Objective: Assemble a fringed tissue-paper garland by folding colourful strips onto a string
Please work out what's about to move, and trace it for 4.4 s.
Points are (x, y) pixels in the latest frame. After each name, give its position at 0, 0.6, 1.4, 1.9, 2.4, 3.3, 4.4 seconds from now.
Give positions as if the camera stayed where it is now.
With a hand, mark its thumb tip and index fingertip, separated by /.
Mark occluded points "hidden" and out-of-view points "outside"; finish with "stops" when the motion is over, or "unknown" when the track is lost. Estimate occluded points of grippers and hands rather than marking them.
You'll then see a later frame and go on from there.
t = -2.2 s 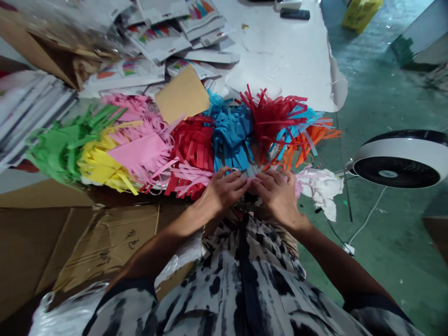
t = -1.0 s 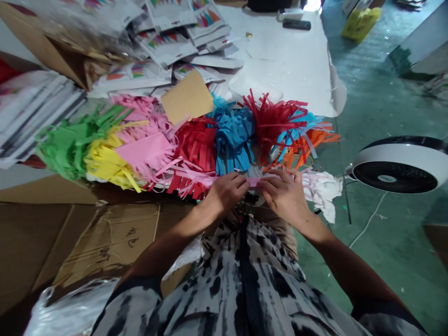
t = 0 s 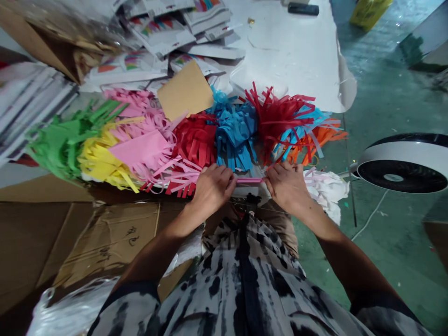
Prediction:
left hand: (235, 177)/(231, 182) (245, 187)/(253, 183) (245, 179)/(242, 179) (245, 181)/(239, 180) (238, 178)/(235, 176) (240, 182)/(244, 182) (259, 170)/(254, 173)
right hand: (265, 178)/(269, 180) (264, 183)/(256, 184) (262, 178)/(261, 181) (262, 177)/(263, 181) (268, 179)/(267, 179) (264, 185)/(261, 188) (260, 159)/(253, 160)

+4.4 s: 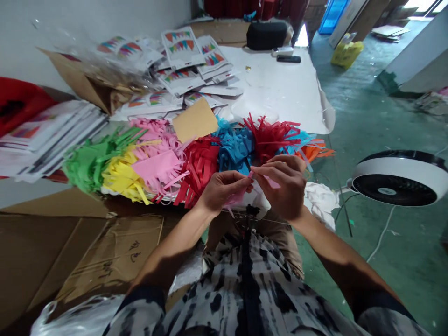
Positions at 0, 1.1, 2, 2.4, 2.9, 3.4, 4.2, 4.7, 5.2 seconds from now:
pink fringed tissue tassel: (246, 185) (214, 161) (224, 154) (232, 152) (247, 172) (255, 175) (256, 175) stops
left hand: (254, 180)/(251, 183) (223, 134)/(222, 131) (232, 130)/(232, 137) (241, 145)/(240, 149) (255, 163)/(254, 167) (265, 171)/(263, 173) (266, 177)/(267, 177) (267, 174)/(264, 174) (274, 177)/(270, 175)
right hand: (255, 171)/(249, 172) (244, 103)/(243, 107) (234, 117)/(233, 123) (244, 136)/(241, 138) (263, 164)/(257, 161) (274, 168)/(268, 165) (271, 175)/(266, 172) (272, 170)/(271, 169) (273, 170)/(273, 173)

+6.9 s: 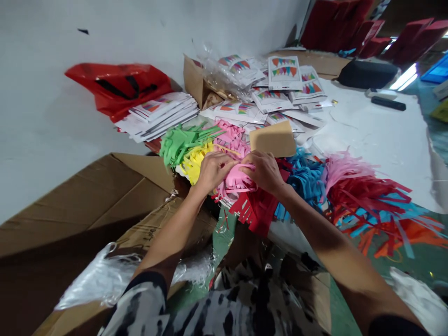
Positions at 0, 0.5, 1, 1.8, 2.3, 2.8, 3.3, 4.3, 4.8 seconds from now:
pink fringed tissue sheet: hidden hidden hidden hidden hidden hidden hidden (311, 258) (296, 233)
stack of pink fringed tissue sheets: (237, 176) (237, 176) (232, 177) (227, 176) (228, 167) (228, 172) (224, 158) (284, 242) (273, 232)
left hand: (238, 161)/(235, 169) (232, 167)/(229, 166) (229, 156)/(224, 167) (215, 171)/(216, 164) (207, 166)/(211, 166) (224, 170)/(219, 175) (209, 134)/(207, 146) (322, 236)/(291, 232) (312, 193)/(274, 201)
right hand: (241, 165)/(242, 167) (244, 166)/(243, 173) (237, 164)/(233, 168) (231, 166)/(228, 168) (234, 157)/(233, 158) (233, 166)/(228, 161) (247, 160)/(246, 148) (323, 226)/(299, 201) (326, 208)/(319, 199)

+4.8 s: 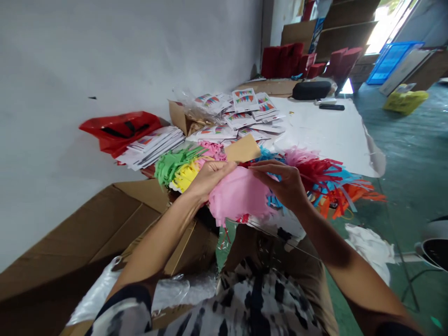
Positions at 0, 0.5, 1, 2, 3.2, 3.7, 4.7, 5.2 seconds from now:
pink fringed tissue sheet: (242, 194) (233, 224) (263, 257) (291, 225) (287, 221) (287, 220) (282, 218) (291, 218)
stack of pink fringed tissue sheets: (230, 198) (210, 176) (217, 176) (216, 170) stops
left hand: (240, 165)/(230, 181) (192, 150)/(192, 162) (213, 154)/(210, 150) (255, 195)/(248, 188) (272, 214)/(268, 218) (273, 213)/(273, 211) (268, 224)/(270, 221) (289, 244)/(295, 230)
right hand: (254, 174)/(249, 170) (279, 247)/(262, 251) (337, 290)/(327, 294) (298, 205)/(299, 208) (305, 223)/(306, 226) (303, 223)/(307, 228) (301, 238)/(292, 227) (303, 236)/(294, 227)

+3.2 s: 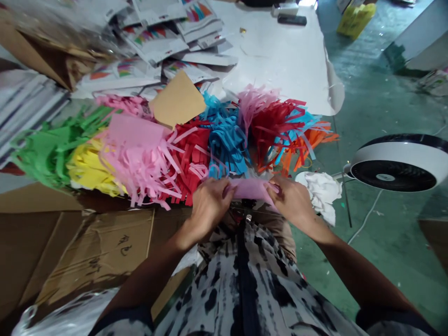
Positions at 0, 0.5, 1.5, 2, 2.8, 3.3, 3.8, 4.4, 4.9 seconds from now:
pink fringed tissue sheet: (250, 189) (249, 188) (243, 188) (253, 186) (252, 198) (251, 197) (255, 197) (241, 196) (239, 196)
left hand: (232, 187)/(229, 191) (233, 186)/(233, 182) (228, 202)/(230, 197) (253, 215)/(258, 199) (241, 205)/(240, 204) (236, 193)/(229, 197) (237, 194)/(229, 196) (224, 188)/(222, 184) (219, 203)/(224, 191)
right hand: (268, 186)/(270, 188) (266, 186)/(270, 190) (265, 204)/(255, 194) (266, 201)/(257, 194) (267, 206)/(265, 205) (269, 197)/(273, 198) (272, 206)/(270, 197) (261, 214)/(256, 201) (262, 213)/(255, 200)

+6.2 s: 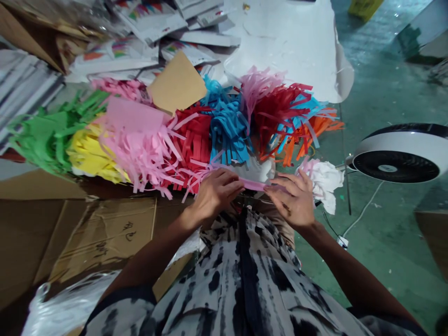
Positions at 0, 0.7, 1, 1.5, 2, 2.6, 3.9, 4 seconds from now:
left hand: (242, 188)/(243, 185) (240, 180)/(232, 180) (245, 182)/(250, 180) (242, 185)/(250, 183) (252, 183)/(249, 182) (248, 182)/(244, 181) (247, 200)/(253, 197) (251, 196)/(256, 190)
right hand: (269, 192)/(265, 191) (272, 187)/(275, 188) (265, 192)/(259, 186) (277, 197)/(271, 189) (266, 186)/(265, 186) (267, 183)/(269, 184) (261, 196)/(254, 195) (265, 191)/(258, 191)

